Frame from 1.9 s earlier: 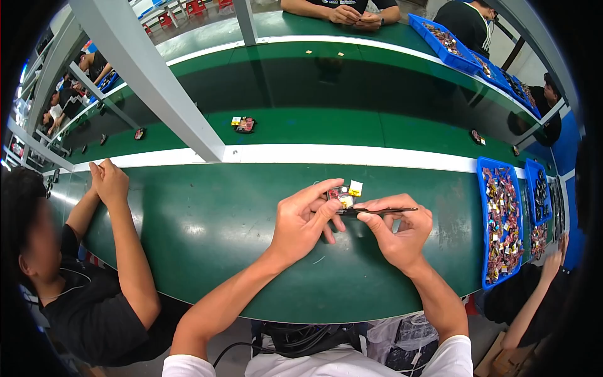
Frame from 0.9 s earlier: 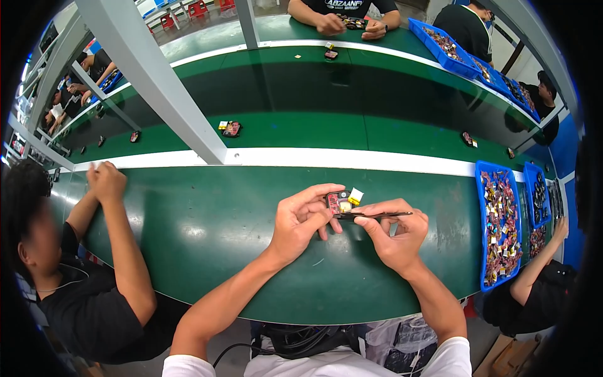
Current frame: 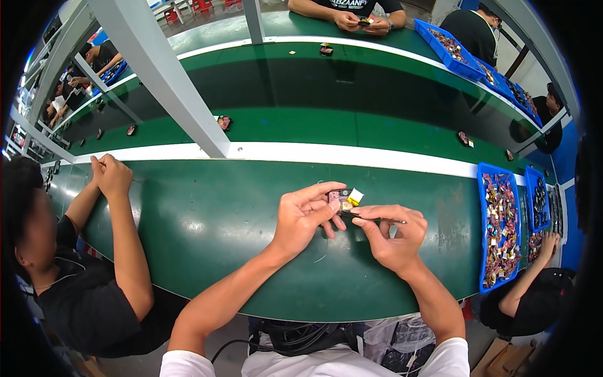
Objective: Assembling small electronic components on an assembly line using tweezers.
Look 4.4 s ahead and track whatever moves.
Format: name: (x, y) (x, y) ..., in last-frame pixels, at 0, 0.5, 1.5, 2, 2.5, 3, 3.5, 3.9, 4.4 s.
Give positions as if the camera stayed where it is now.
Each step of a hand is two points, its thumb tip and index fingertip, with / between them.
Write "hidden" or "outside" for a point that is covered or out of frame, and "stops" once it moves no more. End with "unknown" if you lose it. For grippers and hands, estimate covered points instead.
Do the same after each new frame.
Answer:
black tweezers: (375, 219) (376, 220) (370, 219) (376, 229) (374, 229) (378, 206) (376, 202) (370, 210) (370, 211)
small circuit module with battery: (343, 201) (342, 201) (342, 201) (343, 204) (341, 206) (319, 177) (317, 125) stops
left hand: (335, 203)/(343, 186) (336, 200)/(344, 187) (338, 199)/(345, 188) (338, 204)/(346, 193) (338, 205)/(342, 195) (322, 177)/(322, 169) (321, 141)/(312, 116) (340, 219)/(342, 212) (339, 217)/(339, 212)
right hand: (361, 218)/(366, 213) (360, 218)/(367, 216) (359, 219)/(365, 214) (357, 223)/(358, 225) (355, 223)/(355, 225) (364, 207)/(372, 200) (364, 203)/(371, 197) (357, 211)/(364, 207) (359, 213)/(359, 209)

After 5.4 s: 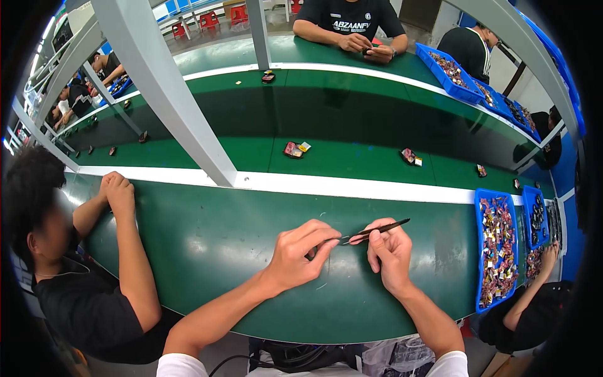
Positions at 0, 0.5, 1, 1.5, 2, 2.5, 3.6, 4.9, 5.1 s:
small circuit module with battery: (410, 156) (410, 156) (410, 156) (410, 156) (410, 156) (410, 156) (410, 156) (341, 151) (340, 153)
left hand: (332, 240)/(337, 235) (332, 242)/(340, 240) (336, 246)/(339, 243) (332, 237)/(332, 235) (316, 222)/(318, 227) (321, 225)/(319, 233) (292, 244)/(302, 249) (335, 138)/(330, 134) (336, 143)/(328, 142)

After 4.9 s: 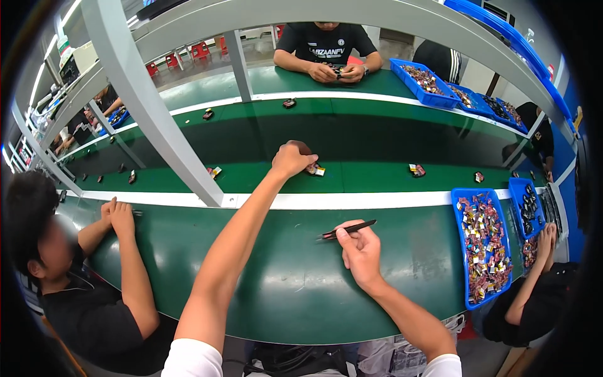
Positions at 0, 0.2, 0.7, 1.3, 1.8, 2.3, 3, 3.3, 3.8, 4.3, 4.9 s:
black tweezers: (348, 229) (349, 230) (352, 226) (347, 239) (346, 239) (346, 239) (353, 236) (357, 238) (349, 243) (347, 247) (346, 248)
small circuit module with battery: (314, 169) (312, 171) (304, 229) (314, 240) (316, 237) (319, 238) (327, 241) (333, 242) (327, 246) stops
left hand: (311, 158)/(308, 155) (312, 163)/(306, 163) (300, 222)/(301, 221) (312, 236)/(312, 232) (310, 236)/(311, 230) (314, 239)/(314, 230) (319, 237)/(323, 231) (321, 237)/(325, 233) (312, 236)/(321, 236) stops
right hand: (341, 229)/(341, 229) (341, 230)/(340, 230) (346, 228)/(346, 223) (340, 241)/(344, 235) (338, 242)/(342, 235) (339, 242)/(342, 237) (343, 240)/(348, 236) (347, 241)/(352, 237) (339, 245)/(343, 239) (334, 250)/(338, 244) (333, 250)/(337, 243)

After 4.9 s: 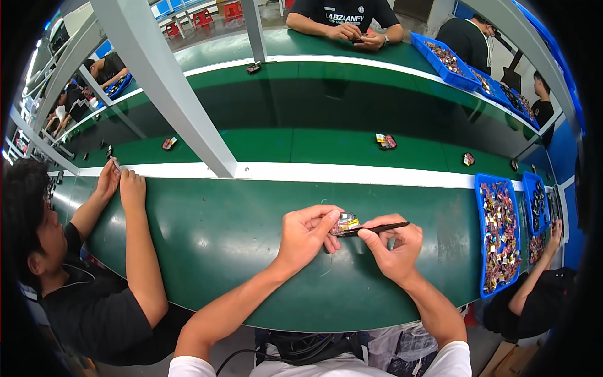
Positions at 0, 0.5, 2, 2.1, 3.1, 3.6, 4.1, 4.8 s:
black tweezers: (375, 229) (373, 234) (370, 218) (371, 217) (363, 215) (371, 215) (373, 223) (374, 225)
small circuit module with battery: (345, 224) (345, 225) (248, 129) stops
small circuit module with battery: (386, 141) (386, 141) (386, 141) (386, 141) (366, 142) (350, 218) (314, 225) (330, 225)
left hand: (336, 214)/(343, 213) (337, 213)/(343, 214) (323, 132)/(310, 134) (339, 140)/(325, 145) (332, 133)/(319, 142) (323, 189)/(316, 193) (331, 222)/(329, 223) (338, 225)/(340, 221)
right hand: (361, 230)/(367, 223) (359, 235)/(364, 231) (359, 214)/(366, 210) (359, 214)/(366, 210) (353, 218)/(360, 213) (363, 217)/(368, 213) (366, 226)/(372, 219) (363, 230)/(368, 224)

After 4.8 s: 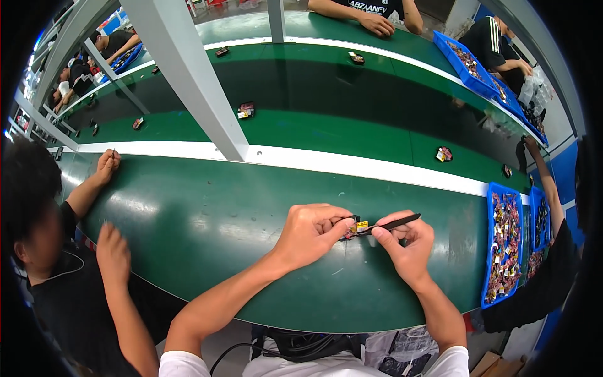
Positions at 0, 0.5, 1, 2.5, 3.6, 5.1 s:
black tweezers: (387, 225) (389, 222) (394, 224) (391, 237) (384, 248) (395, 226)
small circuit module with battery: (353, 227) (355, 229) (360, 227) (356, 230) (359, 228) (354, 178)
left hand: (349, 222)/(351, 217) (348, 224)/(352, 216) (347, 219)/(356, 211) (352, 223)/(356, 217) (353, 222)/(355, 216) (339, 168)/(340, 165)
right hand: (375, 229)/(381, 223) (377, 227)/(381, 222) (382, 227)/(385, 221) (376, 237)/(384, 233) (369, 245)/(375, 245) (381, 225)/(389, 223)

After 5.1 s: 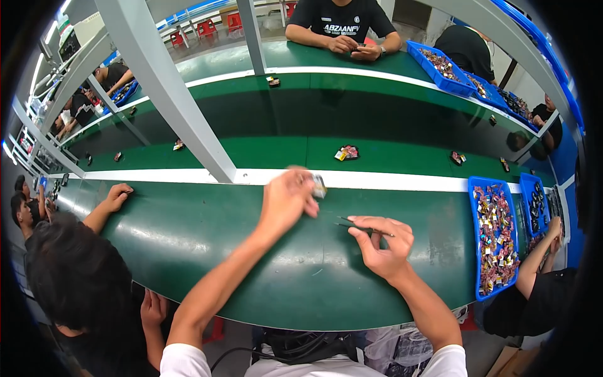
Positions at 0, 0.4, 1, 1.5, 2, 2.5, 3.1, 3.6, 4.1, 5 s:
black tweezers: (366, 228) (361, 220) (357, 219) (358, 221) (362, 219) (360, 228) (362, 225) (366, 220) (369, 223) (366, 232)
small circuit module with battery: (317, 187) (290, 168) (248, 141) stops
small circuit module with battery: (347, 153) (347, 153) (325, 161) (298, 173) (297, 224) (303, 224) (307, 223) (309, 222) (313, 222) (315, 221)
left hand: (311, 182)/(313, 179) (287, 120)/(278, 116) (330, 151)/(332, 143) (304, 155)/(300, 154) (315, 214)/(317, 210) (322, 224)/(323, 222) (324, 226)/(325, 220) (325, 227)/(329, 216) stops
right hand: (352, 229)/(358, 226) (348, 222)/(353, 216) (347, 221)/(351, 215) (347, 221)/(351, 216) (356, 222)/(360, 216) (351, 230)/(356, 223) (351, 228)/(354, 223) (354, 226)/(356, 223) (359, 227)/(362, 221) (351, 235)/(358, 230)

